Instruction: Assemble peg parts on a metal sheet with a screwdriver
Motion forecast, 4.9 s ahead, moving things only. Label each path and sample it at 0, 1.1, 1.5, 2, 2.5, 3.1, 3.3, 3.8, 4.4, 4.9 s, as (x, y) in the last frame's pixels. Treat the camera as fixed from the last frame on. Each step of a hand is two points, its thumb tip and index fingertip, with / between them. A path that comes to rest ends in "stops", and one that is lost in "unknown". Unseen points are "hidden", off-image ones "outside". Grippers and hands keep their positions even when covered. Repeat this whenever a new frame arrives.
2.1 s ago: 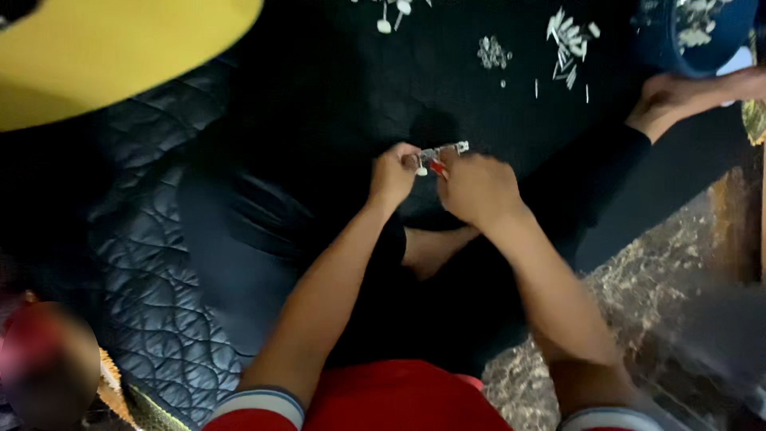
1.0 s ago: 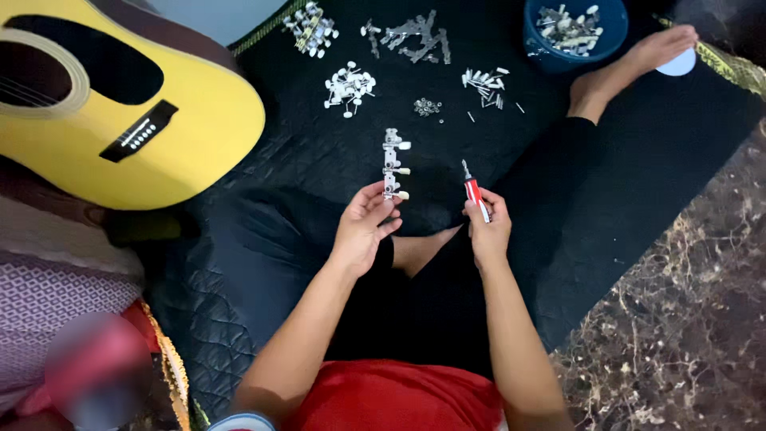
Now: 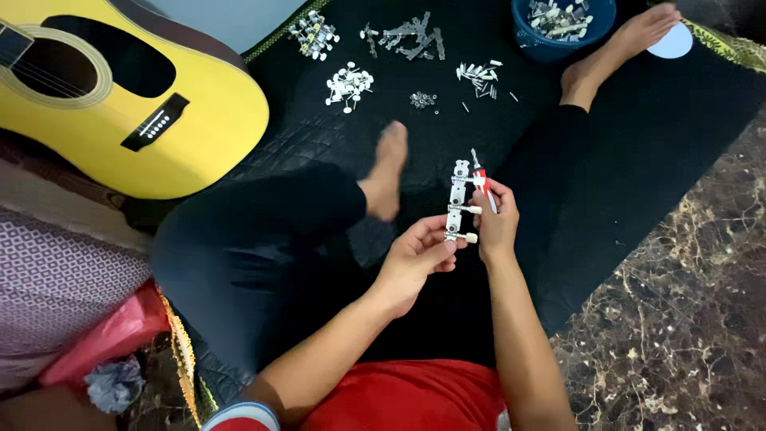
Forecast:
flag-patterned screwdriver: (482, 182) (471, 188) (455, 185) (425, 175) (412, 168) (412, 168) (412, 168) (412, 168) (412, 168) (431, 127)
assembled three-peg tuner strip: (457, 200) (436, 182) (398, 131) (396, 95) (412, 93) (430, 86) (428, 88) (421, 96) (413, 106) (414, 114)
bunch of assembled tuner strips: (314, 35) (314, 35) (314, 35) (314, 35) (314, 35) (308, 35) (317, 44) (369, 24) (355, 4) hidden
left hand: (454, 246)/(454, 220) (438, 225)/(436, 204) (404, 166)/(401, 149) (399, 123)/(396, 109) (404, 112)/(412, 104) (411, 119)/(397, 124) (411, 121)/(397, 125) (404, 112)/(412, 111) (402, 117)/(410, 110) (397, 125)/(406, 119)
right hand: (477, 191)/(485, 182) (464, 195)/(475, 184) (449, 197)/(460, 183) (426, 198)/(431, 177) (369, 16)/outside (304, 32)/(284, 23) (315, 40)/(305, 29) (372, 27)/(363, 5) (412, 67)/(421, 58) (436, 147)/(441, 135)

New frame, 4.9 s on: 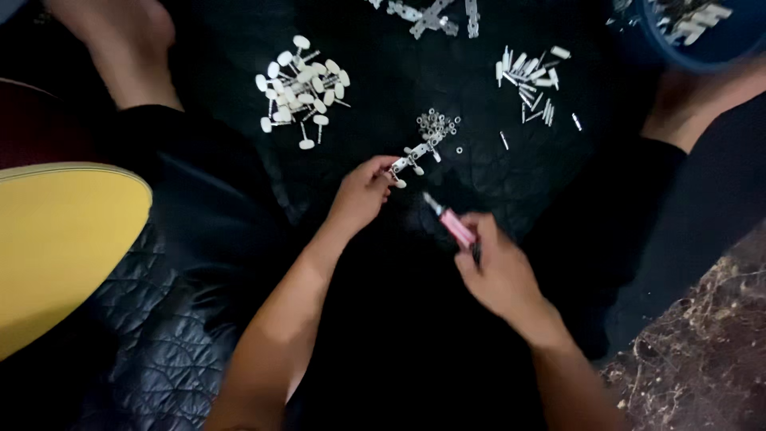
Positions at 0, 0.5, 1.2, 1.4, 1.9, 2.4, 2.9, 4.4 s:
flag-patterned screwdriver: (452, 224) (431, 193) (422, 197) (422, 198) (423, 202) (421, 197) (421, 198) (412, 210)
assembled three-peg tuner strip: (413, 157) (415, 156) (416, 158) (414, 157) (414, 158) (415, 157) (414, 158) (407, 136)
left hand: (386, 176)/(399, 162) (389, 172)/(400, 159) (387, 177)/(402, 158) (386, 177)/(400, 158) (385, 179)/(401, 157) (385, 177)/(401, 157) (389, 177)/(403, 157) (375, 159)/(389, 140)
right hand: (460, 259)/(464, 226) (433, 213)/(429, 191) (426, 215)/(426, 195) (424, 211)/(428, 187) (416, 213)/(420, 191) (422, 204)/(421, 188) (418, 204)/(421, 193) (405, 219)/(409, 195)

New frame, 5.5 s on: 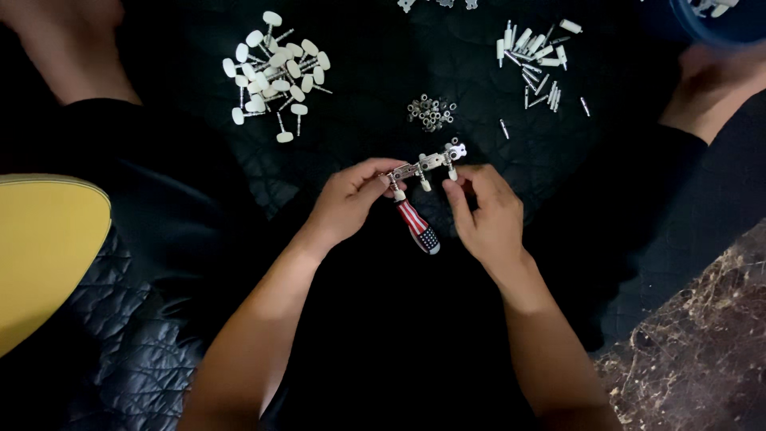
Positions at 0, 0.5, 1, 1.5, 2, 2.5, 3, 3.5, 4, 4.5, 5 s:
assembled three-peg tuner strip: (425, 165) (424, 165) (426, 167) (425, 167) (428, 223) (442, 393) outside outside (426, 341) (408, 280) (396, 261)
left hand: (387, 180)/(405, 165) (387, 178)/(406, 162) (387, 176)/(408, 162) (389, 178)/(408, 162) (384, 246)/(408, 227) outside/(410, 409) outside outside (390, 385)/(404, 362) (374, 300)/(381, 279) (363, 278)/(369, 257)
right hand: (444, 182)/(453, 178) (445, 180)/(450, 174) (443, 180)/(450, 176) (443, 183)/(448, 179) (446, 255)/(459, 240) outside outside outside (454, 379)/(449, 361) (432, 320)/(436, 303) (416, 291)/(418, 278)

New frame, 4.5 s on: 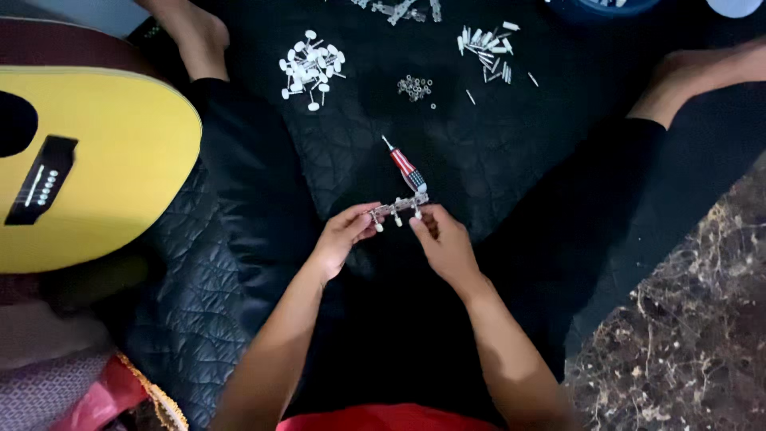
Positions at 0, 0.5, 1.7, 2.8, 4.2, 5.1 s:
assembled three-peg tuner strip: (399, 207) (391, 199) outside outside hidden hidden
metal tuner mounting plate: (436, 7) (436, 7) (436, 7) outside (362, 134) (371, 137)
left hand: (370, 216)/(377, 204) (363, 206)/(370, 194) (354, 137)/(360, 133) (354, 134)/(362, 132) (339, 121)/(346, 122) (357, 131)/(354, 125)
right hand: (411, 220)/(416, 214) (402, 207)/(406, 204) outside outside (358, 91)/(359, 85) (368, 84)/(372, 88)

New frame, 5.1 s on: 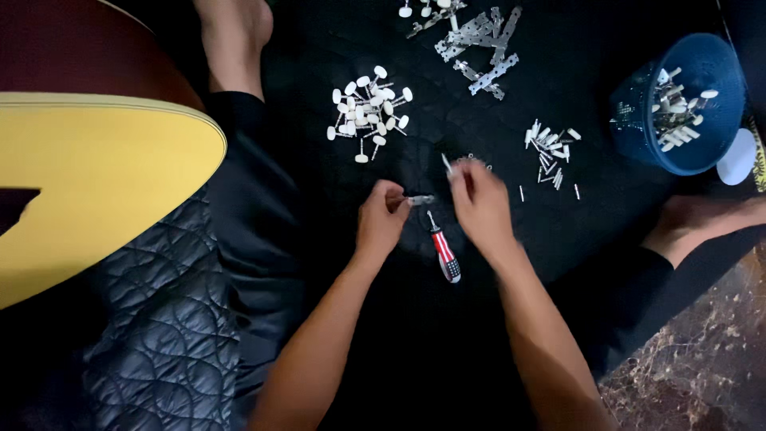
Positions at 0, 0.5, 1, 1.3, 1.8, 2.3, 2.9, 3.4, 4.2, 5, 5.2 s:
metal tuner mounting plate: (410, 200) (426, 220) (461, 308) (482, 318) (490, 322) (494, 319) (506, 323) (502, 325) (495, 329) (504, 321) (505, 323)
white-knobbed tuning peg: (449, 166) (479, 282) (496, 303) (518, 318) (504, 307) (491, 316) (485, 314) (478, 320) (461, 325) (483, 310) (486, 312)
left hand: (408, 201)/(404, 191) (410, 227)/(410, 218) (444, 295)/(450, 302) (462, 297)/(468, 310) (475, 307)/(480, 303) (473, 313)/(477, 309) (486, 319)/(491, 313) (485, 321)/(486, 315) (481, 321)/(478, 327) (485, 319)/(494, 320) (489, 321)/(493, 320)
right hand: (454, 173)/(453, 174) (486, 286)/(478, 280) (500, 305)/(494, 296) (520, 321)/(519, 311) (512, 314)/(514, 305) (499, 319)/(499, 305) (493, 317)/(491, 303) (483, 321)/(480, 309) (460, 325)/(459, 316) (492, 316)/(483, 300) (491, 320)/(486, 305)

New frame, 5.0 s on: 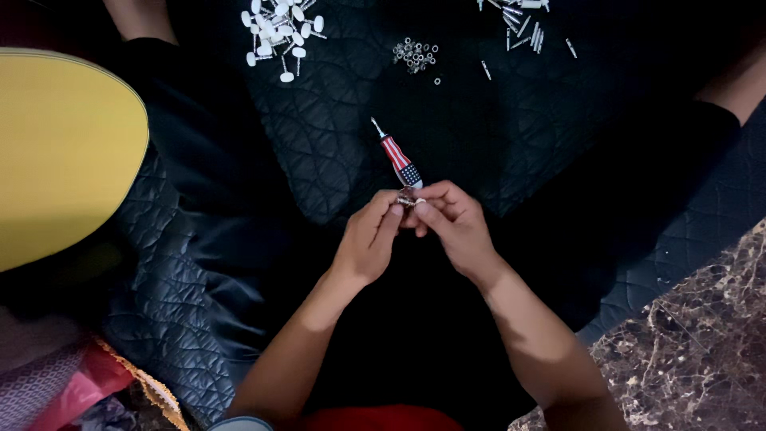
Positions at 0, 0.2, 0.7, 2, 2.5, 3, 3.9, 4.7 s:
metal tuner mounting plate: (402, 201) (405, 203) (396, 208) (331, 140) (340, 108) (353, 112) (386, 154) (384, 153)
white-knobbed tuning peg: (412, 202) (415, 204) (403, 212) (341, 144) (352, 114) (364, 119) (391, 164) (386, 167)
small metal string post: (486, 69) (486, 69) (486, 69) (486, 69) (486, 69) (478, 72) (405, 152) (398, 153)
left hand: (395, 205)/(413, 207) (399, 207)/(413, 208) (399, 216)/(398, 227) (332, 137)/(339, 161) (337, 105)/(349, 133) (351, 116)/(361, 130) (385, 154)/(385, 172) (381, 152)/(380, 174)
right hand: (419, 206)/(414, 193) (420, 211)/(418, 197) (404, 223)/(401, 210) (445, 150)/(452, 128) (442, 145)/(449, 129) (477, 79)/(475, 66) (412, 152)/(412, 145) (400, 157)/(401, 151)

